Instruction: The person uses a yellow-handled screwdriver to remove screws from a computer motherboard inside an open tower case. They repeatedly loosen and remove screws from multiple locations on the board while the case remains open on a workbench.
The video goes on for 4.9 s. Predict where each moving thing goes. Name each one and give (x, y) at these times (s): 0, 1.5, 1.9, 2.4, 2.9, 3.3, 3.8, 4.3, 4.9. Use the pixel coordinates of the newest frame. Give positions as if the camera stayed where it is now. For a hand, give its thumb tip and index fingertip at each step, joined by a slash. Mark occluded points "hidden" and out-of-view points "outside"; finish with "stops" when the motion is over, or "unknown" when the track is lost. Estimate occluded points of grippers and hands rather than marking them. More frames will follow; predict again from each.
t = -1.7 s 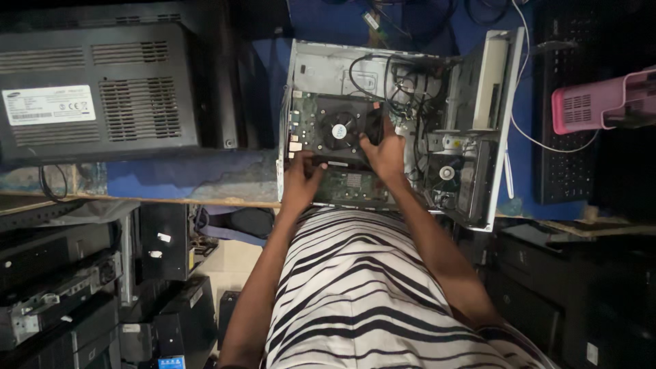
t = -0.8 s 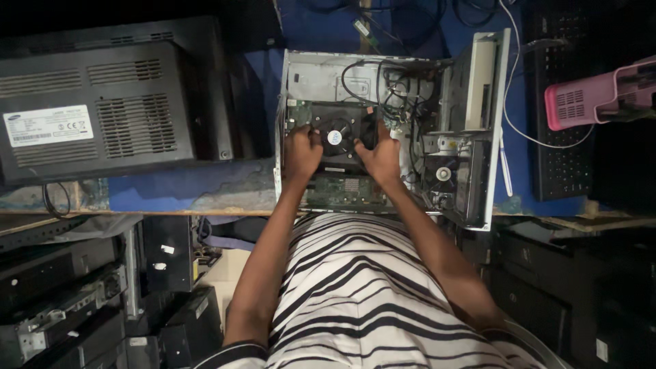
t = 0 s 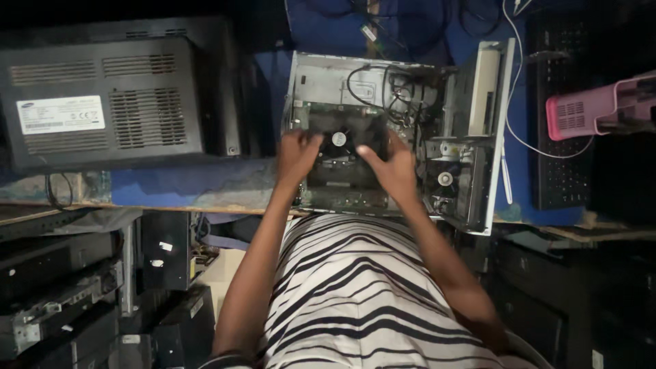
yellow-handled screwdriver: hidden hidden hidden hidden hidden hidden hidden (460, 176) (419, 143)
black plastic fan shroud: (346, 138) (420, 13) (420, 13) hidden hidden hidden hidden hidden hidden
left hand: (320, 137)/(307, 145) (330, 183)/(324, 174) (324, 201)/(319, 195) (322, 198)/(315, 196) (324, 197)/(319, 193) (321, 197)/(316, 194) (318, 201)/(314, 195) (339, 190)/(343, 173) (366, 159)/(364, 154)
right hand: (364, 149)/(375, 128) (369, 176)/(366, 160) (440, 170)/(469, 142) (473, 163)/(529, 137) (515, 157)/(512, 157) (490, 147)/(480, 147) (645, 235)/(614, 242) (417, 153)/(430, 167) (386, 123)/(392, 140)

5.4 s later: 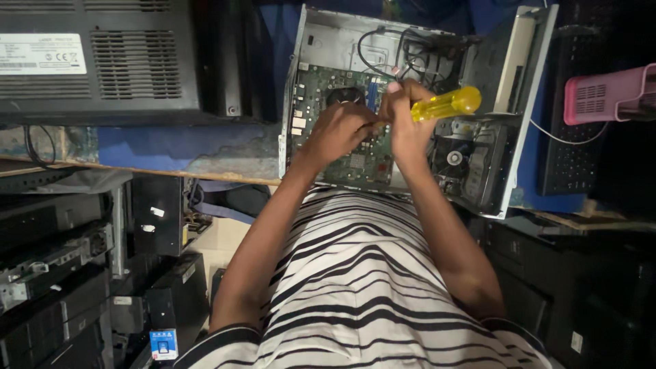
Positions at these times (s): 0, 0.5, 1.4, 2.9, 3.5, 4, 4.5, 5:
yellow-handled screwdriver: (425, 110) (424, 115) (382, 144) (378, 105) (376, 131) (398, 129) (385, 131) (390, 109)
left hand: (374, 132)/(381, 124) (377, 133)/(379, 126) (372, 138)/(370, 129) (361, 137)/(363, 128) (361, 138)/(361, 118) (362, 137)/(360, 124) (359, 132)/(360, 119) (377, 127)/(384, 109)
right hand: (393, 89)/(399, 114) (390, 92)/(396, 116) (425, 134)/(409, 152) (384, 108)/(378, 124) (396, 144)/(377, 147) (411, 132)/(390, 124) (396, 125)/(380, 124) (382, 102)/(383, 101)

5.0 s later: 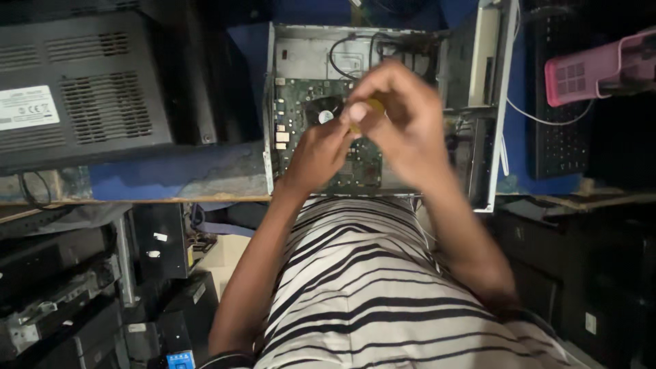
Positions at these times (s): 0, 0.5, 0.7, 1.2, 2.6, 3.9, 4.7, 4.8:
yellow-handled screwdriver: (364, 115) (361, 120) (362, 133) (371, 135) (363, 150) (368, 145) (347, 104) (369, 122)
left hand: (357, 134)/(361, 115) (350, 154)/(360, 140) (353, 144)/(352, 129) (356, 143)/(358, 129) (350, 165)/(356, 147) (355, 149)/(359, 130) (349, 137)/(355, 125) (355, 136)/(352, 129)
right hand: (349, 111)/(351, 110) (351, 125)/(349, 132) (375, 129)/(360, 140) (360, 132)/(361, 141) (355, 151)/(366, 158) (359, 134)/(362, 148) (361, 118)/(354, 125) (373, 127)/(359, 129)

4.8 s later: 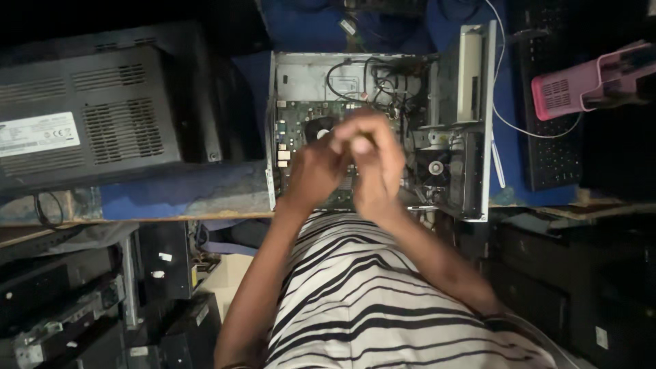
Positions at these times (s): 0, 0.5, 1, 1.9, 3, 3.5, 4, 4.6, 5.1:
yellow-handled screwdriver: (359, 140) (357, 152) (368, 149) (351, 138) (302, 154) (301, 153) (292, 149) (281, 146) (286, 147)
left hand: (348, 154)/(345, 147) (349, 160)/(350, 148) (347, 158)/(353, 139) (342, 154)/(337, 150) (311, 160)/(307, 156) (311, 162)/(307, 158) (311, 166)/(305, 158) (300, 163)/(300, 158) (299, 169)/(297, 154)
right hand: (360, 146)/(348, 148) (359, 167)/(345, 159) (358, 155)/(358, 147) (337, 134)/(337, 148) (284, 135)/(299, 156) (283, 142)/(298, 160) (274, 140)/(279, 155) (266, 148)/(284, 156) (253, 117)/(271, 151)

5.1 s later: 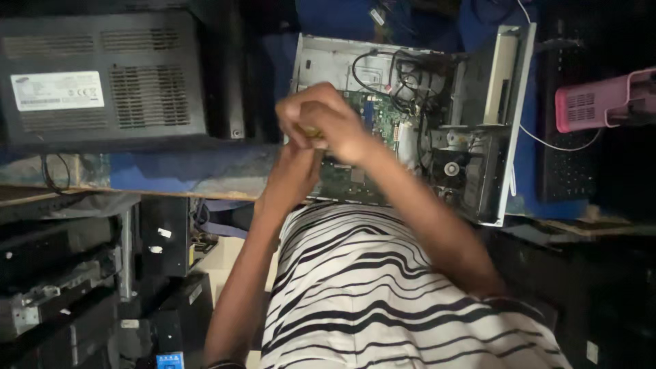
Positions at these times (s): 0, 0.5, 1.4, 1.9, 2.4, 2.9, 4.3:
yellow-handled screwdriver: (311, 132) (314, 126) (309, 129) (311, 127) (304, 118) (299, 118) (300, 137)
left hand: (318, 157)/(318, 142) (324, 156)/(323, 149) (329, 159)/(325, 142) (329, 155)/(332, 146) (322, 151)/(325, 144) (321, 153)/(323, 145) (320, 165)/(321, 150)
right hand: (288, 96)/(299, 133) (295, 125)/(300, 132) (293, 135)/(302, 137) (293, 118)/(306, 132) (304, 112)/(303, 123) (286, 117)/(278, 123) (297, 135)/(294, 144)

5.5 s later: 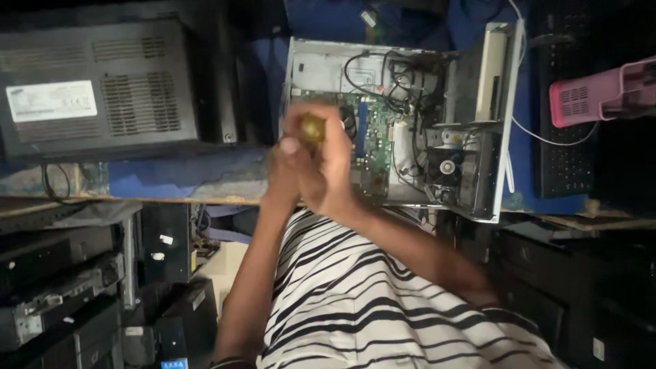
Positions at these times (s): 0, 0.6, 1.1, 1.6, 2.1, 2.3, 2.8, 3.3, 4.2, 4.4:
yellow-handled screwdriver: (312, 130) (327, 145) (303, 140) (318, 132) (313, 133) (307, 110) (381, 97) (399, 90) (381, 66) (385, 68)
left hand: (315, 150)/(309, 132) (321, 159)/(322, 150) (316, 151)/(311, 137) (323, 147)/(321, 132) (324, 152)/(322, 130) (315, 146)/(319, 135) (367, 119)/(366, 98) (380, 101)/(390, 88) (369, 93)/(375, 81) (372, 90)/(376, 71)
right hand: (291, 147)/(300, 136) (288, 131)/(298, 128) (277, 138)/(287, 146) (289, 126)/(304, 136) (300, 121)/(303, 132) (296, 91)/(287, 97) (403, 66)/(387, 93) (442, 45)/(431, 71) (401, 10)/(382, 28) (409, 19)/(398, 49)

